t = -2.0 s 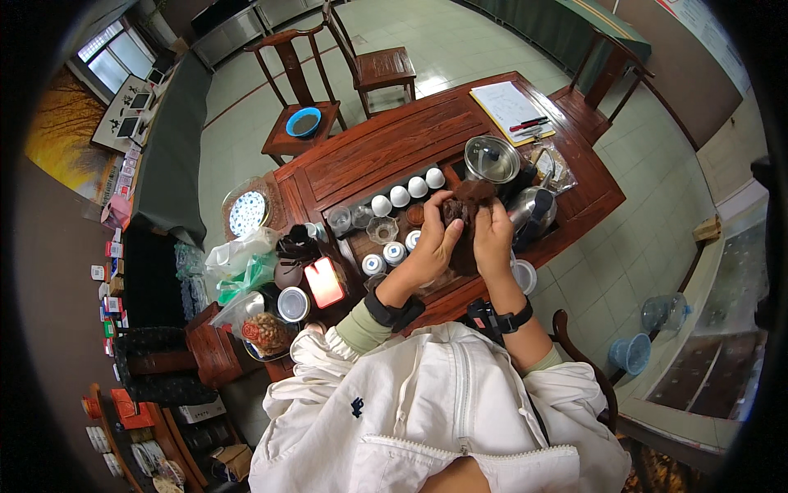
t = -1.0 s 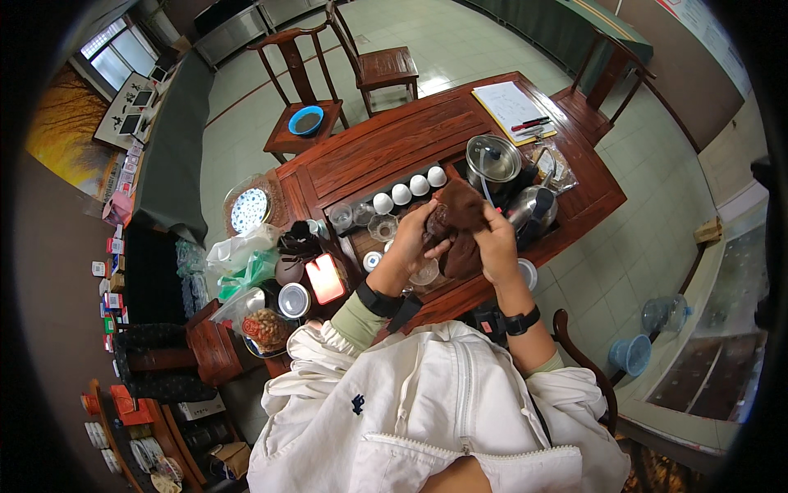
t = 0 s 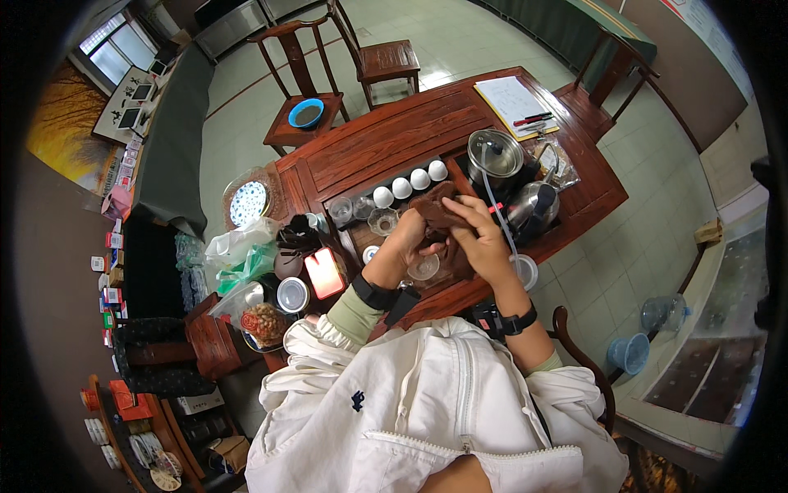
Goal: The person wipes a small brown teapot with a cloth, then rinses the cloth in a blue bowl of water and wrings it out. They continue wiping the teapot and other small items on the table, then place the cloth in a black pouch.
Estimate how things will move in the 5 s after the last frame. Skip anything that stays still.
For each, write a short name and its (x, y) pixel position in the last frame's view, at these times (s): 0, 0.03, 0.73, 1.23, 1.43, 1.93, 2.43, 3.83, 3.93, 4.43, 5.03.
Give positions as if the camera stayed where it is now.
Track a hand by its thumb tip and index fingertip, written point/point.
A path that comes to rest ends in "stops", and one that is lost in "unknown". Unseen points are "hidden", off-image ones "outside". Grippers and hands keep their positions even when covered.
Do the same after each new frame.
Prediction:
small dark brown clay figurine: (433, 232) (433, 232) (435, 235) (435, 225) (437, 223) (434, 214) (452, 209) (455, 206) stops
brown cloth: (441, 210) (438, 210) (441, 217) (476, 206) (482, 209) (463, 228) (465, 220) (463, 226) stops
left hand: (435, 199)/(451, 213) (435, 199)/(450, 214) (438, 207)/(453, 224) (433, 204)/(454, 221) (436, 199)/(457, 218) (426, 185)/(449, 198) (444, 190)/(465, 197) (450, 190)/(470, 198) stops
right hand: (459, 223)/(451, 202) (454, 226)/(448, 203) (461, 223)/(455, 211) (496, 209)/(484, 201) (499, 207)/(497, 210) (481, 228)/(473, 195) (459, 229)/(466, 194) (453, 222)/(467, 199) (453, 223)/(467, 200) (456, 232)/(462, 194) (453, 234)/(471, 197)

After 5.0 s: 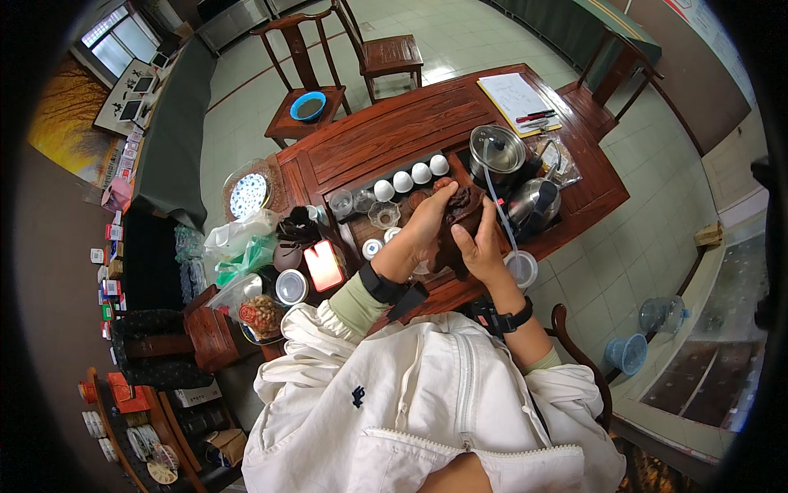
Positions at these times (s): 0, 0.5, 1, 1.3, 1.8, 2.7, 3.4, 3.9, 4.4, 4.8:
small dark brown clay figurine: (459, 200) (467, 203) (462, 219) (455, 218) (455, 216) hidden hidden (465, 220) (464, 214) (463, 211)
brown cloth: (462, 222) (465, 221) (485, 213) (496, 204) (511, 214) (483, 222) (484, 220) (484, 220) (487, 227) (476, 221)
left hand: (453, 182)/(472, 195) (457, 189)/(474, 188) (454, 190)/(476, 199) (446, 188)/(473, 204) (442, 184)/(470, 195) (466, 202)/(477, 199) (474, 209)/(479, 210) (463, 201)/(476, 204) (458, 191)/(474, 206) (457, 191)/(465, 199)
right hand: (454, 228)/(473, 191) (469, 216)/(478, 202) (498, 199)/(487, 193) (521, 199)/(506, 184) (528, 208)/(515, 185) (485, 201)/(478, 188) (486, 201)/(477, 190) (483, 206)/(475, 193) (503, 196)/(480, 186) (484, 204)/(473, 191)

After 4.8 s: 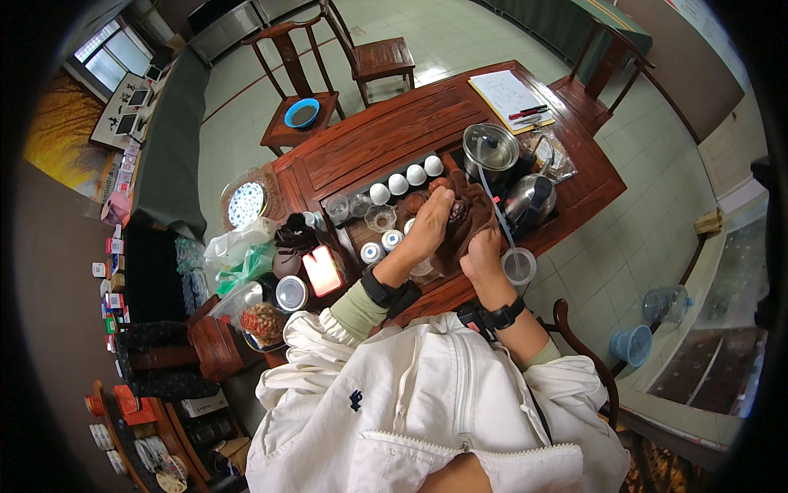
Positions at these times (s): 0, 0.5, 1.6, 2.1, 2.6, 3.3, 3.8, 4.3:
brown cloth: (470, 219) (485, 223) (474, 220) (478, 219) (474, 216) (481, 220) (490, 211) (479, 209)
left hand: (450, 191)/(458, 199) (451, 194)/(470, 205) (444, 189)/(463, 208) (430, 182)/(456, 189) (444, 188)/(454, 190) (468, 224)/(472, 198) (452, 205)/(454, 184) (456, 216)/(458, 189)
right hand: (477, 202)/(466, 190) (497, 196)/(474, 185) (482, 206)/(470, 189) (489, 201)/(471, 190) (469, 215)/(469, 190) (489, 207)/(484, 195) (503, 200)/(482, 185) (476, 213)/(473, 191)

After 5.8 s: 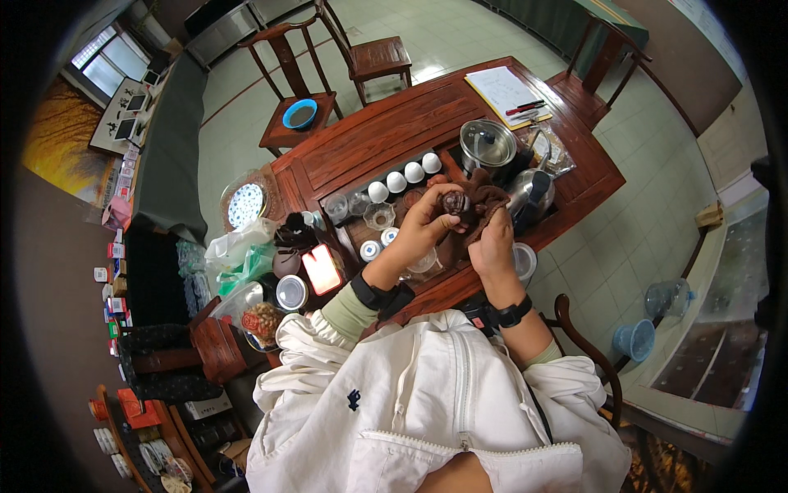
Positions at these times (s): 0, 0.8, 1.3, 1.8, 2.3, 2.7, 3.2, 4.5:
left hand: (457, 216)/(461, 190) (457, 220)/(456, 193) (454, 221)/(457, 194) (450, 216)/(447, 194) (431, 182)/(458, 181) (443, 191)/(465, 184) (434, 196)/(463, 190) (460, 227)/(459, 194)
right hand: (493, 196)/(475, 181) (486, 198)/(469, 184) (491, 194)/(467, 182) (498, 191)/(476, 179) (452, 212)/(453, 188) (468, 201)/(462, 189) (502, 194)/(482, 177) (477, 208)/(466, 186)

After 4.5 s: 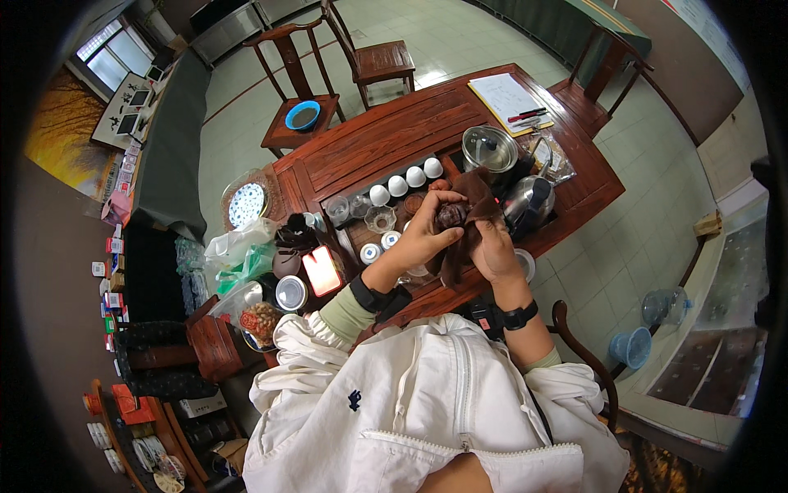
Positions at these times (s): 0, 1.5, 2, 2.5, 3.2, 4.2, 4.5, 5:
small dark brown clay figurine: (451, 216) (441, 209) (444, 202) (443, 205) (444, 210) (441, 205) (444, 204) (438, 208)
brown cloth: (475, 210) (494, 216) (474, 216) (460, 213) (463, 222) (458, 215) stops
left hand: (462, 231)/(461, 199) (424, 192)/(447, 189) (431, 192)/(446, 180) (434, 194)/(447, 182) (431, 189)/(450, 189) (430, 185)/(451, 184) (435, 189)/(451, 187) (426, 187)/(452, 186)
right hand: (478, 213)/(468, 191) (515, 198)/(503, 186) (462, 216)/(463, 192) (454, 214)/(457, 189) (469, 208)/(459, 195) (455, 218)/(450, 211) (451, 223)/(446, 217) (455, 225)/(447, 221)

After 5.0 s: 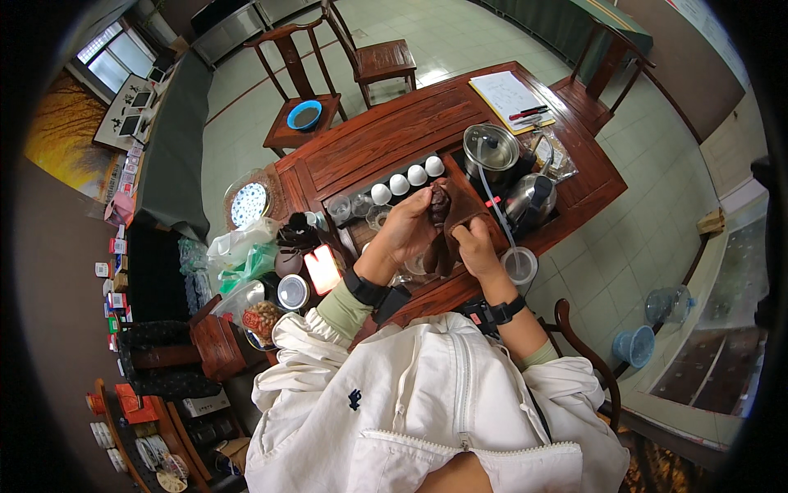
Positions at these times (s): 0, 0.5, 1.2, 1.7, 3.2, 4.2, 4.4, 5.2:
small dark brown clay figurine: (438, 206) (440, 205) hidden hidden (396, 193) (409, 201) stops
brown cloth: (456, 216) (458, 215) (455, 207) (453, 206) (521, 240) (541, 241) stops
left hand: (425, 185)/(452, 184) (431, 191)/(453, 185) (421, 183)/(454, 189) (439, 197)/(455, 194) (402, 191)/(403, 187) (414, 209)/(410, 198) (411, 211)/(409, 200) (408, 207)/(408, 195)
right hand: (456, 223)/(447, 220) (456, 221)/(447, 216) (441, 221)/(447, 200) (452, 209)/(453, 210) (553, 216)/(538, 209) (567, 221)/(548, 216) (571, 222)/(552, 216) (573, 220)/(554, 214)

